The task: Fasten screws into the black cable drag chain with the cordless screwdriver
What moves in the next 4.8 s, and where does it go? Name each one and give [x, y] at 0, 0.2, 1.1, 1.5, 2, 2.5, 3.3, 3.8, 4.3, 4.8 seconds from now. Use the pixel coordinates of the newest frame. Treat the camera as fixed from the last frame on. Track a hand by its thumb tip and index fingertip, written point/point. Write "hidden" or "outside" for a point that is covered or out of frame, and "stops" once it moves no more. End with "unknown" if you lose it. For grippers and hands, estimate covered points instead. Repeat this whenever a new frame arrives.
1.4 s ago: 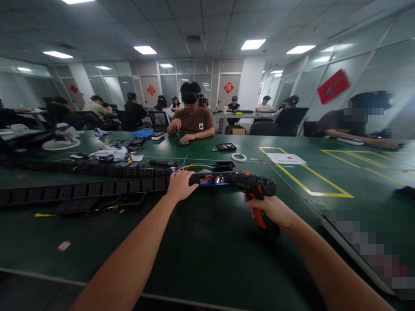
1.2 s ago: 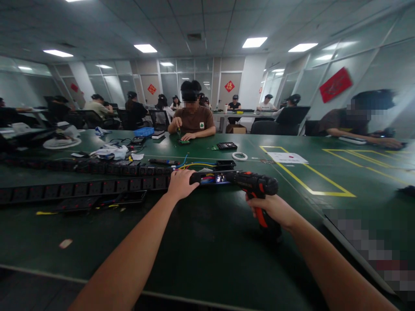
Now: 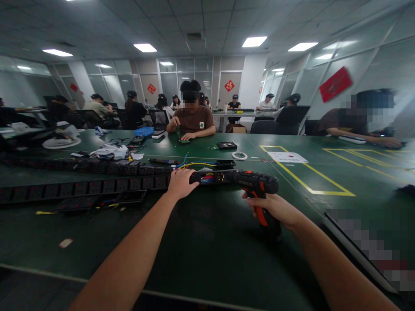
right hand: [247, 201]/[245, 199] [247, 201]/[246, 200] [247, 200]/[248, 200] [248, 200]/[249, 200] [248, 198]/[247, 195] [249, 197]/[248, 194] [250, 196]/[250, 194] [250, 195]/[253, 197] [251, 196]/[255, 201] [250, 199]/[252, 202]

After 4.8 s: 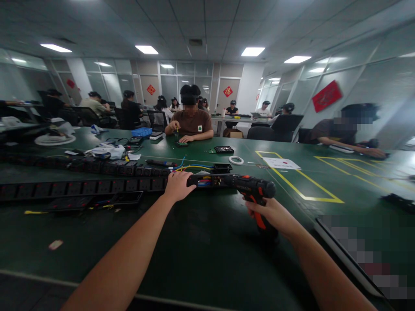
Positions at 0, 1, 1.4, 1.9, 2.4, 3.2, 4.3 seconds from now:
right hand: [245, 203]/[248, 206] [246, 204]/[247, 205] [246, 205]/[246, 202] [247, 204]/[244, 201] [247, 202]/[244, 200] [246, 204]/[243, 196] [247, 201]/[244, 194]

